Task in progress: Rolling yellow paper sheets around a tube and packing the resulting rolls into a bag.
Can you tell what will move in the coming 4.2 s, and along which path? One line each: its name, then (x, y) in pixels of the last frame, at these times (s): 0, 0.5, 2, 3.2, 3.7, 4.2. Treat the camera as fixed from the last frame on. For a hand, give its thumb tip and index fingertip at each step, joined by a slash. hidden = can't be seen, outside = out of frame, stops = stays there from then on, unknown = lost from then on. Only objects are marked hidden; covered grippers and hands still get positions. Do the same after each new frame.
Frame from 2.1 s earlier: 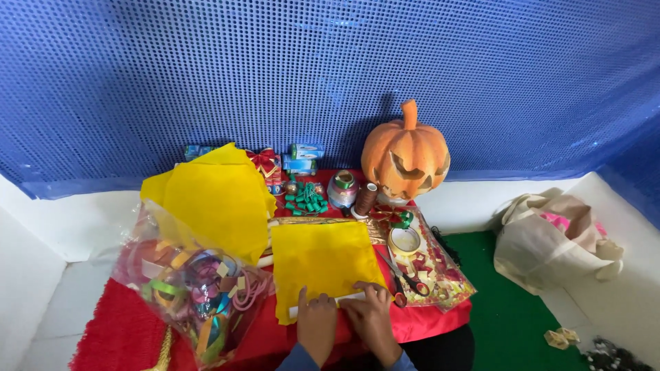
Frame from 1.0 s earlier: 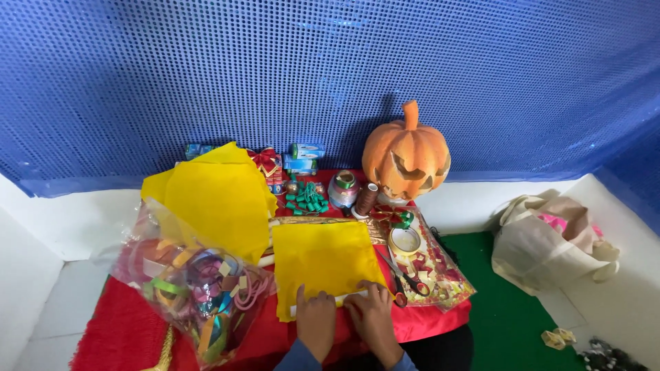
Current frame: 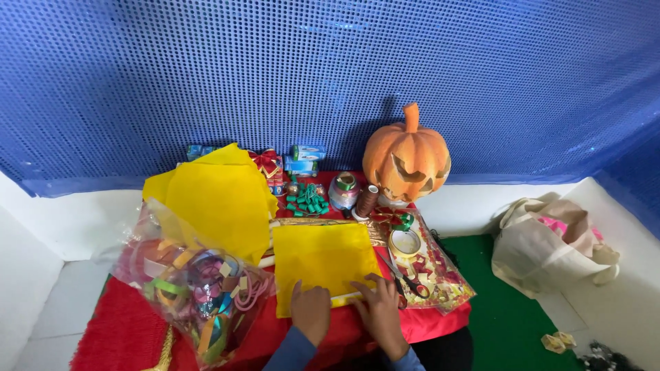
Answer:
left hand: (324, 297)/(325, 305) (329, 297)/(321, 298) (339, 323)/(338, 302) (318, 308)/(327, 295) (312, 306)/(327, 295) (320, 306)/(325, 298)
right hand: (352, 299)/(352, 282) (344, 305)/(340, 300) (344, 301)/(341, 290) (370, 294)/(365, 283) (371, 295)/(365, 288) (373, 296)/(364, 291)

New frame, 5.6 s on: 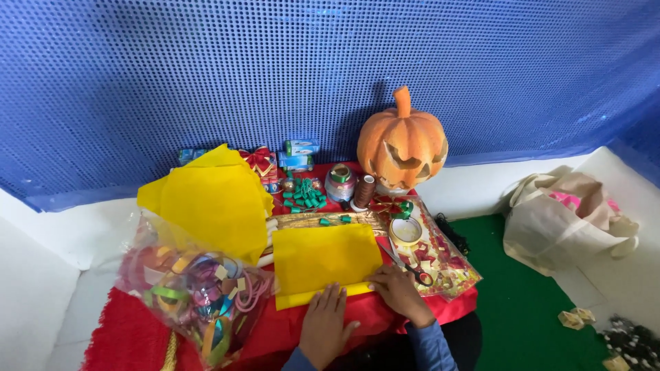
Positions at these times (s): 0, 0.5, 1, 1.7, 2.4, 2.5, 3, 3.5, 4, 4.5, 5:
left hand: (359, 321)/(344, 290) (357, 327)/(343, 287) (363, 325)/(340, 282) (357, 315)/(338, 272) (349, 300)/(335, 259) (349, 298)/(335, 257) (350, 293)/(334, 256) (359, 315)/(338, 276) (362, 314)/(343, 272) (357, 305)/(343, 261) (356, 300)/(343, 257)
right hand: (372, 282)/(364, 280) (383, 274)/(384, 251) (413, 272)/(415, 252) (368, 285)/(362, 275) (348, 281)/(343, 271) (348, 278)/(342, 270) (351, 276)/(340, 268) (359, 295)/(343, 288) (357, 295)/(345, 289) (359, 289)/(356, 277) (355, 292)/(353, 288)

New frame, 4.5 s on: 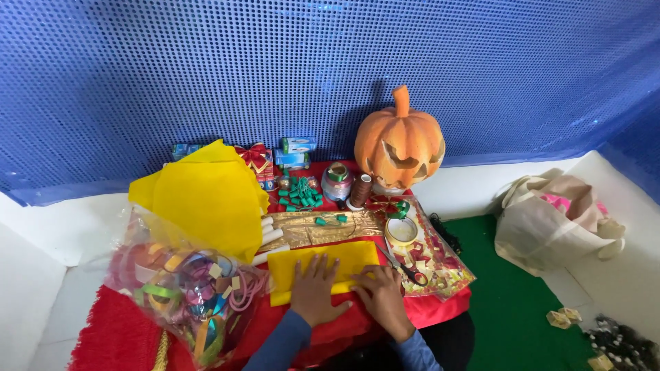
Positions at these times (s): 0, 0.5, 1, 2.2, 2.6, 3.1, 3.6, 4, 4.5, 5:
yellow paper sheet: (326, 271) (325, 271) (325, 269) (325, 269) (323, 266) (325, 264) (323, 263) (322, 260) stops
left hand: (351, 303)/(338, 259) (350, 299)/(338, 255) (349, 298)/(338, 255) (346, 278)/(335, 246) (333, 256)/(320, 232) (321, 255)/(320, 225) (325, 245)/(317, 217) (322, 232)/(314, 215) (313, 220)/(311, 216) (316, 225)/(312, 212)
right hand: (354, 287)/(351, 276) (350, 290)/(347, 286) (350, 291)/(348, 287) (348, 284)/(346, 280) (346, 275)/(340, 273) (340, 247)/(339, 241) (329, 235)/(327, 228) (327, 228)/(329, 225) (325, 222)/(328, 219) (326, 220)/(330, 219)

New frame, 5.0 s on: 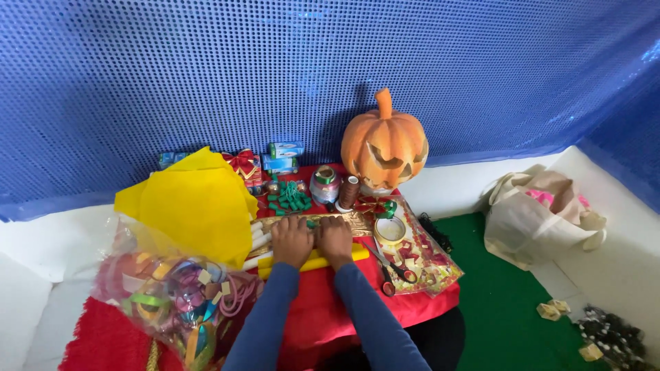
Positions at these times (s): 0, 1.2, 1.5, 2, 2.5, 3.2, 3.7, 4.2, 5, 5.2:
yellow paper sheet: (315, 263) (317, 261) (317, 261) (316, 263) (316, 264) (305, 235) (303, 238) (315, 248) (319, 252) (319, 255)
left hand: (308, 231)/(303, 219) (310, 237)/(309, 224) (309, 236)/(309, 223) (309, 240)/(309, 224) (310, 239)/(311, 227) (307, 225)/(312, 233) (303, 229)/(306, 236) (320, 243)/(320, 248) (324, 251)/(325, 256) (325, 253)/(326, 256)
right hand: (318, 225)/(322, 224) (322, 240)/(318, 239) (323, 254)/(323, 254) (326, 258)/(324, 252) (330, 261)/(324, 258) (317, 223)/(307, 217) (320, 215)/(316, 208) (330, 210)/(330, 202) (344, 200)/(332, 208) (343, 202)/(334, 208)

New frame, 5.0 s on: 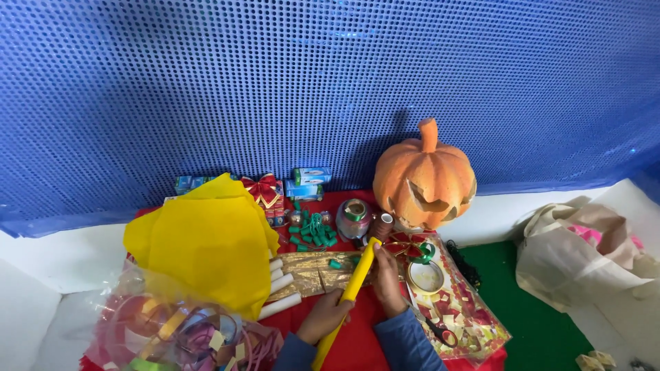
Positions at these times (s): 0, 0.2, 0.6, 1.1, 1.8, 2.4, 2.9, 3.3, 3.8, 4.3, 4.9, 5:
yellow paper sheet: (346, 301) (345, 303) (345, 304) (330, 274) (285, 264) (271, 269) (287, 271) (294, 271) (300, 273) (321, 280) (329, 280) (330, 280)
small piece of tape: hidden hidden hidden hidden hidden hidden hidden hidden (440, 284) (354, 253) (342, 264) (339, 266)
left hand: (352, 301)/(353, 305) (352, 302)/(353, 304) (352, 301)/(353, 304) (333, 275)/(337, 270) (290, 266)/(292, 254) (276, 268)/(279, 259) (291, 269)/(293, 261) (297, 268)/(298, 261) (303, 270)/(307, 262) (324, 274)/(331, 269) (335, 276)/(338, 276) (335, 276)/(338, 275)
right hand: (377, 243)/(362, 250) (375, 245)/(365, 249) (373, 243)/(365, 253) (361, 255)/(344, 254) (337, 287)/(331, 281) (415, 271)/(408, 261) (446, 293)/(441, 293) (443, 297)/(441, 307) (439, 281)/(437, 285) (357, 246)/(359, 248) (346, 260)/(346, 260) (342, 262)/(342, 263)

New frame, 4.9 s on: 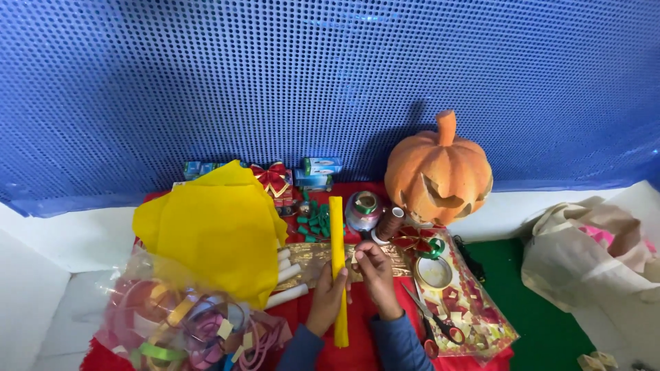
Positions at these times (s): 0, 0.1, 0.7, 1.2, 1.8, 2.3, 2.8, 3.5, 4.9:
small piece of tape: (353, 257) (349, 259) (343, 263) stops
right hand: (357, 252)/(357, 252) (353, 254)/(353, 255) (346, 258)/(348, 260) (346, 258)/(347, 258) (345, 260)/(347, 261) (345, 260)/(348, 261) (344, 258)/(346, 250) (346, 255)/(334, 252) (342, 257)/(339, 262)

